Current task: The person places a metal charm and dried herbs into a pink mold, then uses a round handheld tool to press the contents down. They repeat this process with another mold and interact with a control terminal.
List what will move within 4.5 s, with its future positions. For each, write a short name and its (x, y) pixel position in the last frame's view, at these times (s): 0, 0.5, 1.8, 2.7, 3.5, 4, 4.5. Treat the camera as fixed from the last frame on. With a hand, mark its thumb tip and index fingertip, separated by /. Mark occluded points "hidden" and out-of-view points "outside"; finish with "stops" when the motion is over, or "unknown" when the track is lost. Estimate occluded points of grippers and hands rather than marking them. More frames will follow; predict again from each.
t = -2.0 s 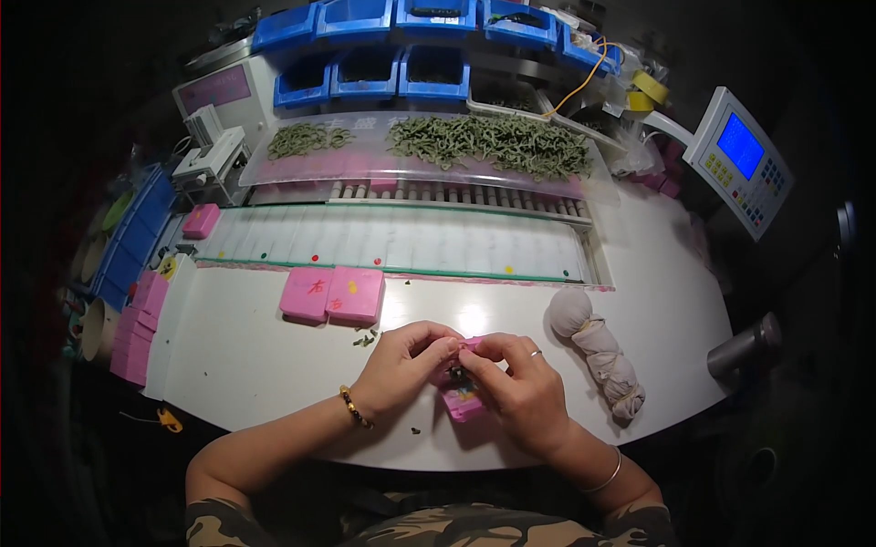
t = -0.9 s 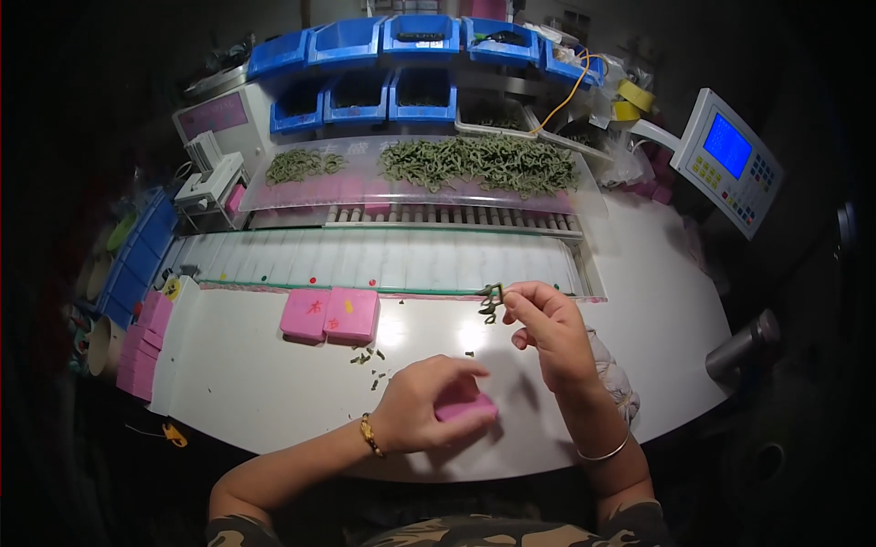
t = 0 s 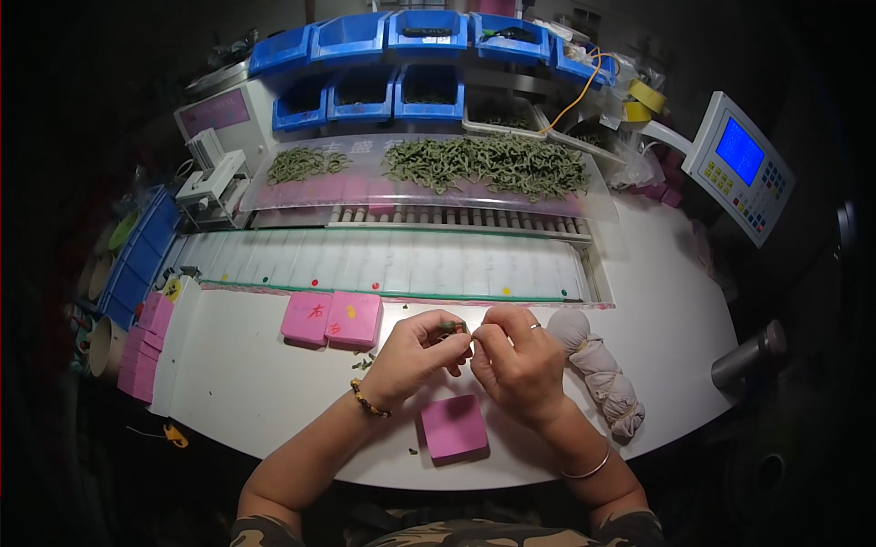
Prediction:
pink mold with blue and yellow cavities: (454, 428) (454, 428) (454, 428) (482, 408) (473, 393) (464, 385) (467, 384)
left hand: (466, 339)/(466, 340) (460, 340)/(463, 327) (445, 346)/(443, 314) (483, 408)/(468, 395) (462, 435)/(461, 348) (461, 444)/(446, 333) (464, 445)/(446, 330)
right hand: (478, 344)/(482, 337) (490, 320)/(487, 351) (544, 163)/(541, 164) (487, 458)/(485, 399) (494, 450)/(484, 435) (488, 440)/(482, 429) (581, 372)/(580, 321)

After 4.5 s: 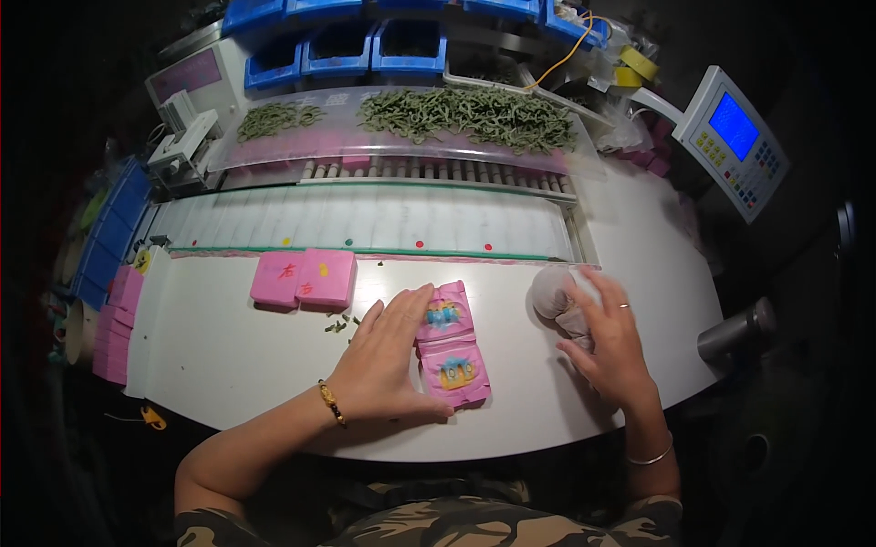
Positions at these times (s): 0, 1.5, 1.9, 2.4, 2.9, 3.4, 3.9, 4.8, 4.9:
pink mold with blue and yellow cavities: (450, 346) (450, 348) (462, 330) (462, 327) (468, 315) (450, 349) (455, 345) (462, 344) (451, 346)
tied cloth powder pouch with round head: (580, 325) (537, 327) (586, 339) stops
left hand: (449, 412)/(428, 288) (448, 405)/(418, 273) (440, 342)/(429, 304) (441, 339)/(432, 308) (460, 357)/(429, 301) (427, 375)/(416, 334) (429, 384)/(423, 341) (433, 381)/(430, 337) (438, 372)/(433, 330)
right hand: (570, 336)/(571, 281) (511, 337)/(472, 310) (502, 354)/(497, 288) (469, 341)/(475, 312) (468, 325)/(482, 297) (623, 232)/(640, 210) (717, 202)/(722, 187) (720, 199)/(722, 187) (708, 194)/(713, 179)

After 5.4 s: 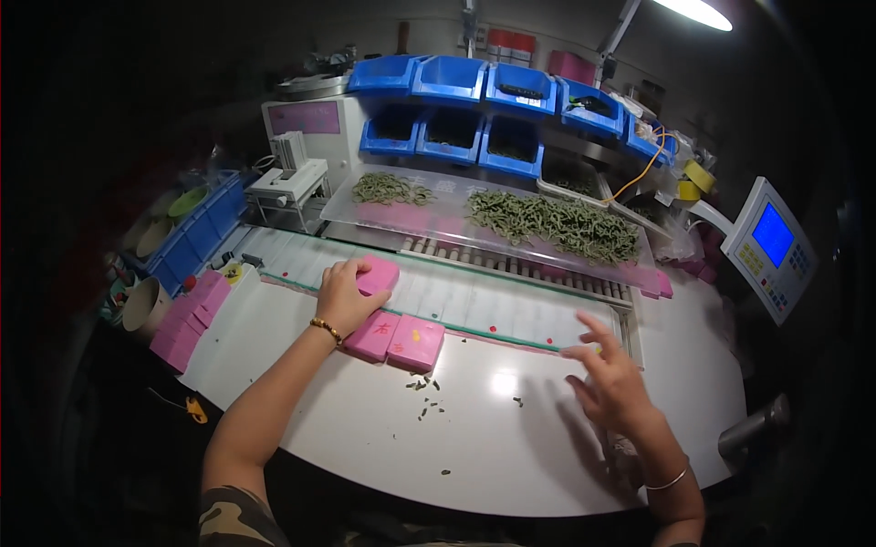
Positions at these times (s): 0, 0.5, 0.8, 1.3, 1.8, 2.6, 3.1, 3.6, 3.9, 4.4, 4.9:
pink mold with blue and yellow cavities: (375, 276) (356, 254) (347, 257) (347, 257) (347, 257) (347, 257) (347, 257) (347, 257) (347, 257) (347, 257) hidden
pink mold with yellow mark: (416, 343) (415, 341) (444, 348) (507, 432) (507, 431) (501, 437) (500, 435) (498, 432) stops
left hand: (386, 298)/(364, 271) (375, 269)/(351, 245) (431, 326)/(415, 281) (497, 449)/(494, 424) (496, 420)/(507, 407) (490, 398)/(503, 403) (491, 401)/(501, 401) (491, 397)/(500, 398) (489, 396)/(500, 394) (490, 388)/(499, 389) (486, 383)/(491, 374)
right hand: (571, 378)/(568, 355) (422, 366)/(424, 321) (453, 366)/(452, 339) (522, 445)/(527, 429) (519, 451)/(518, 438) (513, 434)/(506, 404) (512, 428)/(510, 410) (510, 421)/(510, 406) (509, 419)/(511, 408) (503, 421)/(511, 411) (509, 426)/(514, 413)

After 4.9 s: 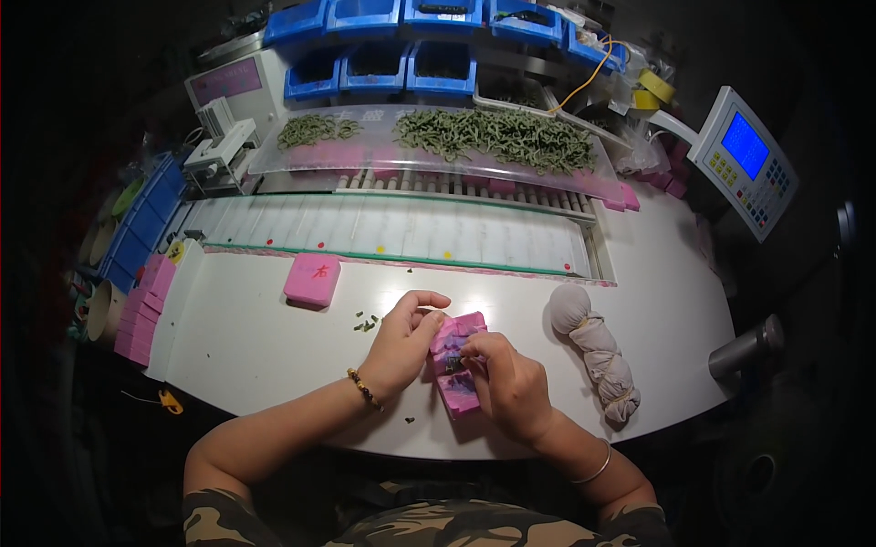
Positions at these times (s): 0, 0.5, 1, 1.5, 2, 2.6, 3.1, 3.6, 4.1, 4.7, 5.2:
pink mold with yellow mark: (460, 362) (483, 380) (482, 392) (482, 392) (482, 392) (482, 392) (482, 392) (482, 392) (482, 392) (489, 398) (484, 365)
small green molded charm cluster: (456, 361) (501, 273) (465, 282) (461, 297) (458, 293) (469, 301) (490, 276) (505, 272) hidden hidden hidden
left hand: (441, 315)/(447, 305) (473, 390)/(483, 371) (480, 288)/(481, 280) (474, 303)/(474, 290) (470, 301)/(472, 288) (473, 310)/(484, 283) (472, 300)/(468, 271) (458, 284)/(460, 270) (455, 305)/(458, 289) (501, 423)/(490, 391) (476, 338)/(471, 326)
right hand: (473, 360)/(473, 345) (520, 263)/(521, 250) (498, 282)/(496, 267) (491, 300)/(497, 293) (507, 288)/(501, 312) (491, 300)/(489, 303) (504, 289)/(509, 287) (519, 286)/(524, 283) (632, 142)/(627, 139) (574, 333)/(580, 297) (503, 419)/(494, 395)

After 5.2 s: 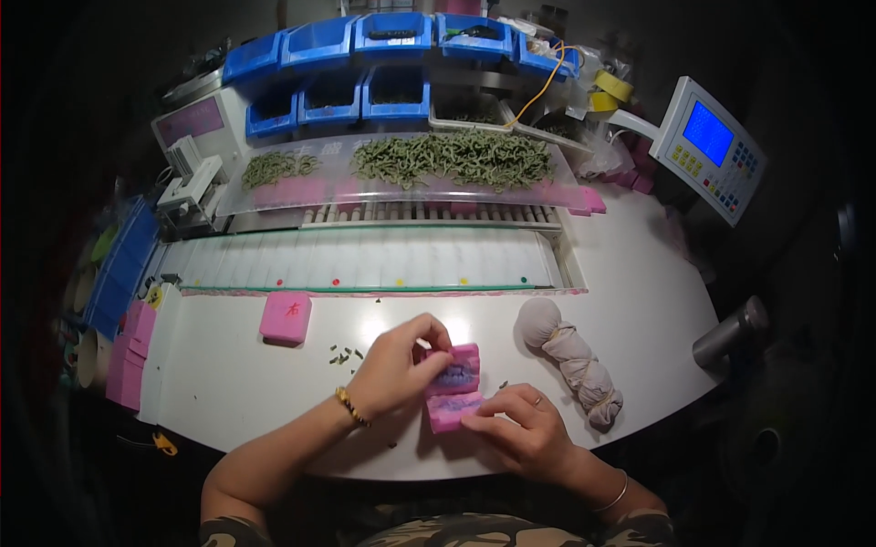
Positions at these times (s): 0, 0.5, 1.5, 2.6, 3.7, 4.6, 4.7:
pink mold with yellow mark: (453, 388) (451, 395) (445, 392) (452, 384) (452, 362) (457, 365) (462, 351)
tied cloth powder pouch with round head: (572, 358) (572, 358) (548, 335) (553, 368) (583, 370) stops
left hand: (445, 361)/(439, 350) (443, 429)/(442, 352) (443, 455)/(413, 328) (448, 443)/(423, 336) (430, 382)/(415, 339) (468, 383)/(453, 349) (465, 379)/(452, 340)
right hand: (481, 437)/(467, 415) (473, 456)/(472, 449) (554, 344)/(537, 293) (562, 372)/(525, 333) (461, 377)/(473, 348) (473, 386)/(460, 348) (477, 377)/(469, 339)

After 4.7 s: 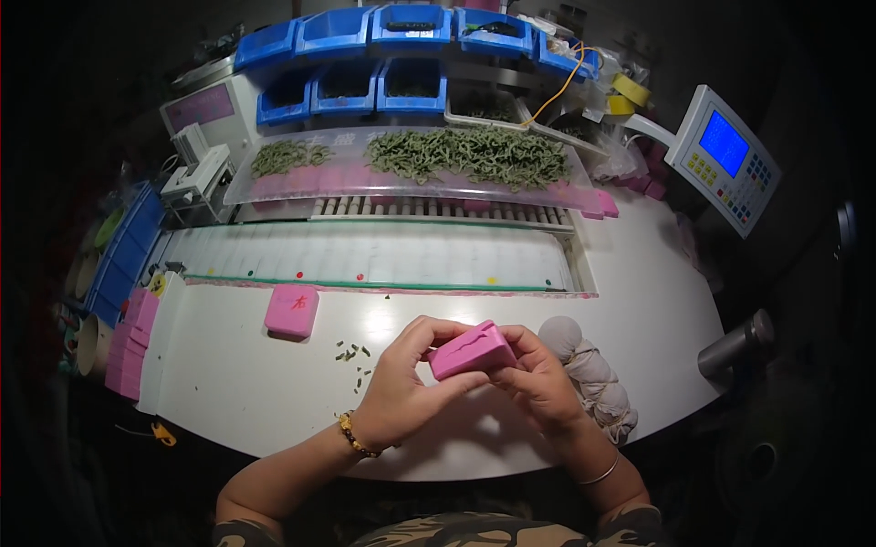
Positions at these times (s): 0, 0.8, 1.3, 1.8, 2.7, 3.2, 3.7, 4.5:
pink mold with yellow mark: (472, 351) (473, 381) (478, 362) (338, 239) (274, 239) stops
pink mold with red character: (292, 310) (292, 310) (292, 310) (292, 310) (292, 310) (296, 308) (403, 351) (439, 397)
left hand: (477, 380)/(466, 341) (465, 397)/(471, 363) (467, 396)/(471, 358) (353, 249)/(325, 237) (276, 318)/(263, 283) (290, 343)/(289, 283) (406, 382)/(381, 327) (414, 360)/(428, 359)
right hand: (488, 379)/(481, 340) (491, 401)/(494, 367) (495, 337)/(490, 318) (651, 271)/(659, 246) (724, 220)/(722, 208) (705, 204)/(707, 189) (510, 374)/(519, 347) (470, 445)/(460, 432)

